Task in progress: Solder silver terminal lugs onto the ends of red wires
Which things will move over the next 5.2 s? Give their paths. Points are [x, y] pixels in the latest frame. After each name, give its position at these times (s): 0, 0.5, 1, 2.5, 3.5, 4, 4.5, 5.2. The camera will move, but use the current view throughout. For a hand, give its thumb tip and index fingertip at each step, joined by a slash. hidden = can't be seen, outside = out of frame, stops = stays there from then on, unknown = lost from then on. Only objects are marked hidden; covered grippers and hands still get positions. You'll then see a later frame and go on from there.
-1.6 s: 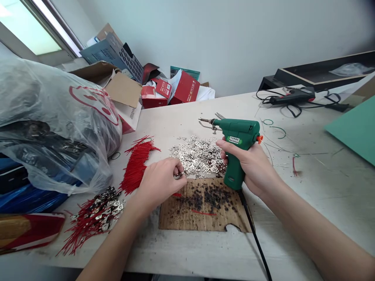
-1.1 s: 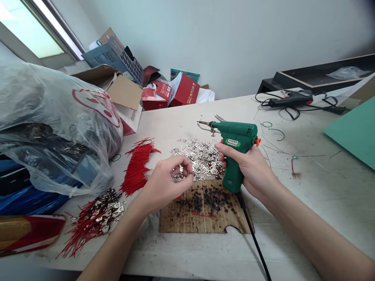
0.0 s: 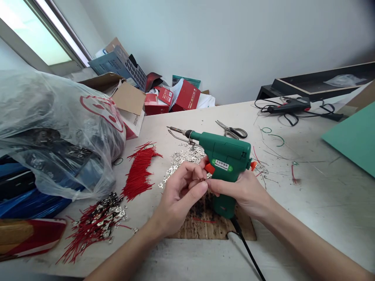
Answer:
green soldering gun: [225, 161] [224, 159] [224, 158] [235, 147] [233, 148] stops
silver terminal lug: [208, 176] [201, 178] [202, 178] hidden [226, 217] [226, 218] stops
left hand: [206, 184]/[202, 183] [199, 181]/[203, 178] [199, 182]/[203, 182] [220, 222]/[224, 225] [223, 220]/[228, 217] [224, 219]/[225, 219] [224, 220]/[225, 219] [226, 222]/[229, 220]
right hand: [205, 180]/[203, 172] [206, 178]/[203, 169] [207, 176]/[205, 167] [219, 160]/[221, 158] [217, 159]/[218, 157] [216, 158]/[218, 156] [216, 157]/[221, 159] [216, 158]/[220, 159]

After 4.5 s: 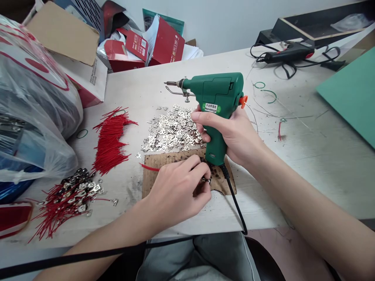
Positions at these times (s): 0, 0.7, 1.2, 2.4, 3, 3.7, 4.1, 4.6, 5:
green soldering gun: [216, 101] [215, 101] [215, 102] [216, 100] [212, 103] [204, 108] [198, 132] [200, 132] [196, 129]
short red wire: hidden hidden hidden hidden hidden [175, 176] [140, 154] [160, 158] [162, 156]
left hand: [204, 182]/[206, 181] [206, 184]/[209, 181] [205, 183]/[207, 181] [188, 184]/[187, 184] [186, 185]/[185, 186] [166, 178]/[169, 180] [138, 157]/[144, 156] [156, 161]/[162, 160] [161, 163]/[164, 159]
right hand: [194, 114]/[200, 117] [193, 114]/[200, 117] [193, 114]/[199, 117] [193, 114]/[201, 114] [190, 115]/[197, 115] [183, 121]/[188, 121] [165, 158]/[172, 144] [166, 155]/[175, 140] [169, 154]/[171, 139]

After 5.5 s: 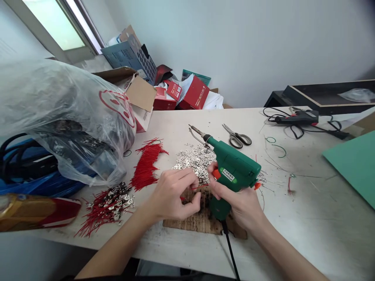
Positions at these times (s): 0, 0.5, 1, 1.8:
green soldering gun: [231, 169] [249, 158] [253, 193] [247, 215]
short red wire: [202, 185] [207, 173] [211, 197] [204, 215]
left hand: [195, 192]/[193, 193] [190, 186]/[186, 193] [199, 202]/[202, 198] [198, 214]/[200, 217]
right hand: [210, 178]/[207, 171] [225, 168]/[233, 157] [223, 195]/[232, 185] [216, 212]/[224, 206]

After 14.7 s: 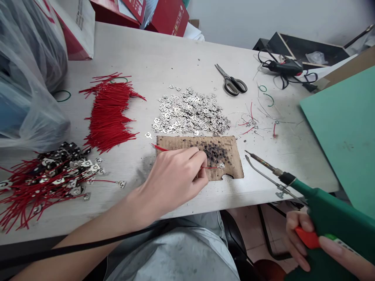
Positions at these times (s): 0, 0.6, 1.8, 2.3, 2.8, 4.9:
green soldering gun: hidden outside [299, 50] [302, 67] [300, 76] [276, 94]
left hand: [199, 167]/[200, 170] [198, 167]/[198, 171] [198, 165]/[200, 168] [195, 168]/[200, 171] [193, 167]/[199, 171] [131, 197]/[126, 178]

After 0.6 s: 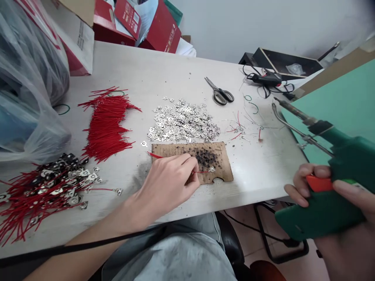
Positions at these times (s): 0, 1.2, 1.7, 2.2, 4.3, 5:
green soldering gun: [349, 176] [267, 74] [272, 86] [272, 92] [254, 107] [271, 108]
left hand: [191, 172]/[191, 176] [191, 171]/[193, 173] [189, 173]/[193, 176] [187, 172]/[192, 176] [129, 202]/[124, 185] [289, 194]/[252, 174]
right hand: [333, 183]/[325, 176] [256, 73]/[249, 81] [267, 83]/[257, 89] [269, 86]/[258, 91] [252, 103]/[246, 98] [273, 103]/[251, 102]

